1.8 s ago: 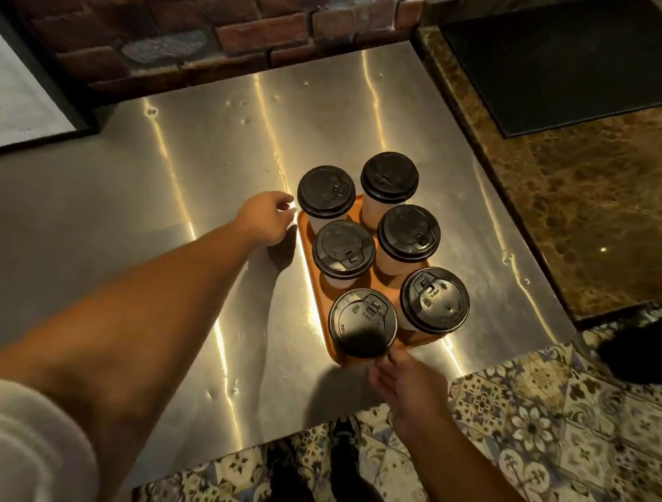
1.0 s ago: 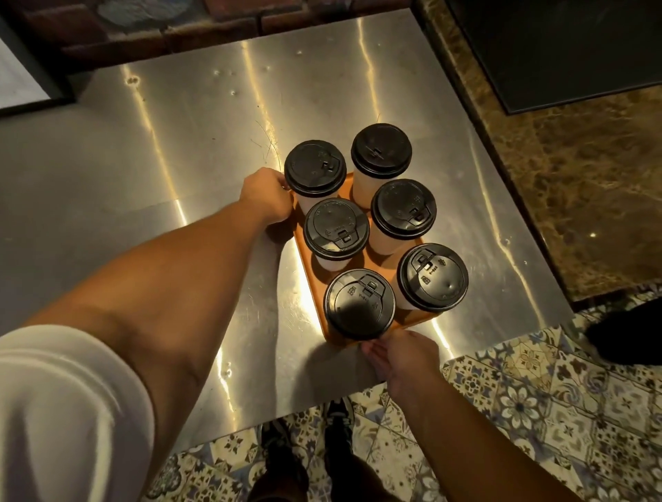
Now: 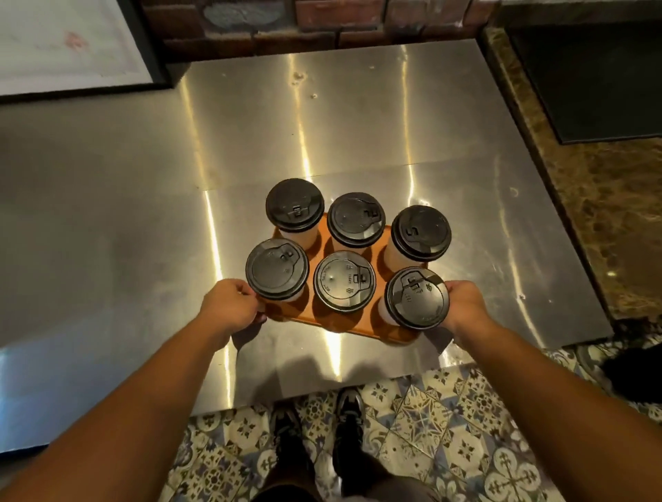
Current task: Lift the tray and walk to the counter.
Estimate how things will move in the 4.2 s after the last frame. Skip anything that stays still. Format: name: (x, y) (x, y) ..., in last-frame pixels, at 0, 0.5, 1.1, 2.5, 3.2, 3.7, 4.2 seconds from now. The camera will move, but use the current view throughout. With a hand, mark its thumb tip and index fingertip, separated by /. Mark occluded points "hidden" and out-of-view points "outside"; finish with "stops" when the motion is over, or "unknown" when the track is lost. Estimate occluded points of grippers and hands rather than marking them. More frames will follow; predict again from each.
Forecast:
orange tray with six lidded paper cups: (341, 277) (298, 285) (298, 287) (286, 290) (285, 302) (295, 302) (308, 305)
left hand: (261, 311)/(260, 303) (222, 353)/(222, 349) (220, 317)/(213, 297) (205, 313)/(197, 307) (219, 306)/(215, 303) (214, 300)/(215, 291) (213, 297)/(227, 295)
right hand: (427, 309)/(426, 307) (379, 287)/(375, 289) (376, 299)/(376, 272) (356, 273)/(353, 266) (359, 282)/(350, 276) (374, 280)/(372, 286) (396, 274)/(390, 282)

